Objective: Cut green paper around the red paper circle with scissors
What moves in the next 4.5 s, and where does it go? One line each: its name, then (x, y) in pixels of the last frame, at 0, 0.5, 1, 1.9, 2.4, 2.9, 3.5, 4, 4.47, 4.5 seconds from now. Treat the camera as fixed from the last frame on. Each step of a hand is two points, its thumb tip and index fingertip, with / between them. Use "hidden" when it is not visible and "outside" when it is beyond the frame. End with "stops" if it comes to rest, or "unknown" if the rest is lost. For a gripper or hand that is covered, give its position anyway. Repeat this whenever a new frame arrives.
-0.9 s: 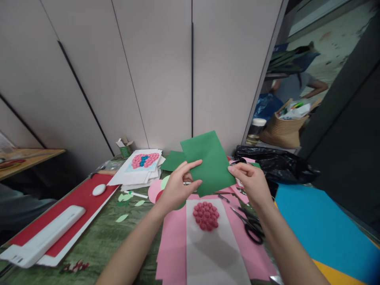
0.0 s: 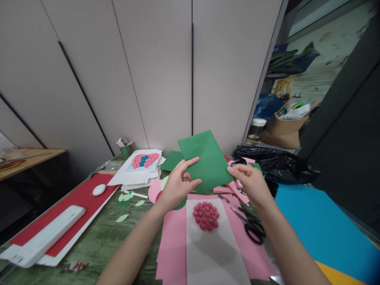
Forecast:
green paper sheet: (206, 161) (204, 160) (199, 159) (154, 151) (116, 143) (135, 145) (131, 145) (167, 152) (192, 148) (192, 148)
red paper circle: (159, 196) (159, 196) (159, 196) (159, 196) (159, 196) (159, 196) (161, 201) (222, 145) (197, 172) (197, 173)
right hand: (228, 169)/(230, 178) (226, 169)/(227, 175) (222, 172)/(222, 177) (267, 187)/(264, 183) unknown

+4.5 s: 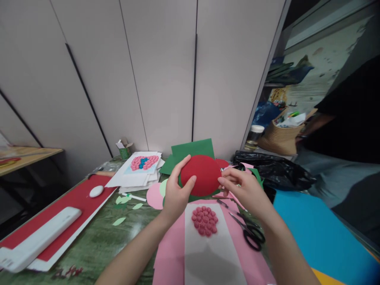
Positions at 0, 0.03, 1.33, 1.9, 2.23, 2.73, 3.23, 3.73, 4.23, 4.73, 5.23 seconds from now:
green paper sheet: (195, 152) (195, 152) (202, 153) (200, 151) (199, 150) (201, 152) (202, 153) (207, 152) (207, 152) (207, 156) (205, 159)
red paper circle: (201, 175) (201, 176) (203, 176) (202, 173) (202, 173) (202, 174) (204, 176) (206, 174) (206, 175) (207, 178) (206, 182)
left hand: (194, 175)/(189, 157) (194, 175)/(189, 157) (196, 175)/(198, 172) (196, 174)/(198, 169) (196, 173)/(197, 168) (199, 176)/(200, 170) (200, 176)/(202, 171) (204, 182)/(204, 171) (203, 181)/(204, 171) (203, 181)/(203, 174) (201, 178)/(201, 174)
right hand: (220, 178)/(220, 182) (220, 178)/(220, 184) (221, 174)/(221, 182) (216, 176)/(218, 177) (216, 178)/(216, 175) (218, 175)/(218, 175) (219, 175)/(219, 175) (222, 171)/(222, 174) (222, 171)/(221, 172) (222, 171)/(221, 175) (221, 171)/(221, 178)

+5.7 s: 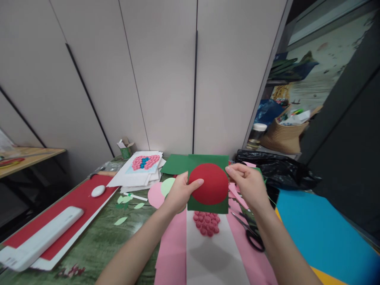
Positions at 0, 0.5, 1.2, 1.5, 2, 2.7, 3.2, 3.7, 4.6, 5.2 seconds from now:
green paper sheet: (208, 160) (212, 162) (213, 165) (217, 169) (220, 173) (221, 182) (218, 188) (217, 188) (197, 151) (197, 151)
red paper circle: (208, 184) (210, 187) (212, 190) (214, 195) (215, 197) (215, 207) (214, 212) (213, 214) (201, 174) (201, 174)
left hand: (203, 180)/(202, 179) (206, 182)/(205, 181) (208, 184)/(209, 182) (210, 188)/(210, 188) (210, 190)/(211, 193) (212, 199)/(216, 199) (211, 205)/(212, 207) (211, 206)/(209, 208) (195, 172)/(196, 169) (196, 172)/(196, 168)
right hand: (226, 168)/(225, 173) (229, 166)/(227, 172) (232, 166)/(231, 169) (229, 167)/(228, 175) (227, 170)/(224, 175) (224, 177)/(221, 186) (221, 180)/(216, 185) (217, 179)/(214, 185) (215, 177)/(227, 186) (215, 176)/(229, 185)

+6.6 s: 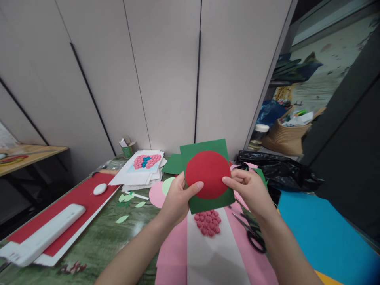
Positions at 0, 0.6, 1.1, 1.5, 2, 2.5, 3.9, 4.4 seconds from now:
green paper sheet: (204, 147) (201, 149) (203, 150) (201, 149) (199, 148) (195, 146) stops
red paper circle: (208, 175) (205, 174) (206, 175) (204, 173) (203, 172) stops
black-handled scissors: (249, 230) (249, 230) (249, 230) (249, 230) (250, 230) (251, 232) (245, 191) (243, 191)
left hand: (203, 182)/(202, 168) (203, 176)/(204, 168) (203, 177)/(205, 168) (201, 175)/(202, 167) (200, 175)/(201, 166) (196, 172)/(196, 162) stops
right hand: (224, 177)/(227, 186) (220, 178)/(225, 186) (223, 175)/(223, 180) (247, 179)/(242, 184) (254, 229)/(254, 228) (259, 239)/(259, 238) (241, 200)/(259, 208) (240, 199)/(259, 207)

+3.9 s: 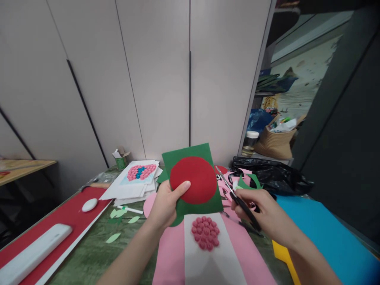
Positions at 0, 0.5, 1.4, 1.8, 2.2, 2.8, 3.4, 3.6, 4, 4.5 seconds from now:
green paper sheet: (188, 153) (187, 152) (187, 153) (187, 153) (193, 156) (193, 156) (193, 156) (197, 158) (199, 161) (199, 161)
red paper circle: (194, 180) (193, 180) (192, 180) (192, 180) (196, 183) (196, 183) (195, 183) (198, 185) (200, 188) (200, 188)
left hand: (190, 181)/(192, 171) (190, 182)/(191, 171) (189, 181)/(191, 171) (189, 181)/(190, 171) (193, 184)/(193, 173) (193, 183)/(193, 173) (193, 183)/(194, 176) (195, 185)/(197, 180) stops
right hand: (233, 207)/(251, 213) (232, 206)/(250, 212) (236, 203)/(248, 215) (234, 203)/(247, 214) (233, 202)/(243, 211) (230, 199)/(247, 209) (230, 199)/(244, 211) (232, 201)/(237, 212) (233, 202)/(239, 211) (232, 201)/(242, 212)

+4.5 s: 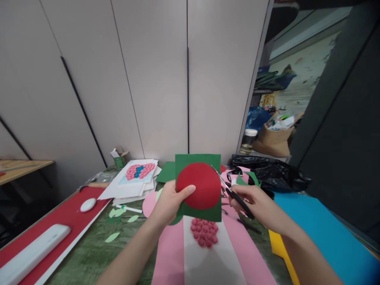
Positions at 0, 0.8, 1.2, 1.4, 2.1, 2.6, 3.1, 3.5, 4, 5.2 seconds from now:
green paper sheet: (198, 159) (201, 161) (201, 161) (204, 164) (206, 165) (206, 166) (209, 171) (209, 172) (209, 174) (212, 182)
red paper circle: (199, 186) (199, 188) (198, 188) (201, 191) (201, 193) (199, 193) (200, 198) (200, 199) (199, 201) (201, 210)
black-handled scissors: (232, 192) (235, 193) (235, 193) (234, 194) (234, 195) (235, 196) (233, 197) (232, 197) (232, 199) (235, 205)
left hand: (195, 185)/(197, 178) (195, 186)/(198, 183) (195, 187)/(197, 185) (197, 189)/(197, 191) (198, 191)/(198, 193) (196, 190)/(197, 190) (196, 194)/(197, 191) (196, 195)/(195, 193) (195, 195)/(196, 189) (197, 206)/(197, 171)
right hand: (231, 199)/(240, 210) (235, 199)/(249, 211) (241, 200)/(249, 211) (239, 200)/(246, 210) (236, 199)/(247, 211) (236, 200)/(249, 212) (231, 204)/(246, 211) (230, 204)/(247, 209) (233, 200)/(247, 211) (240, 210)/(255, 209)

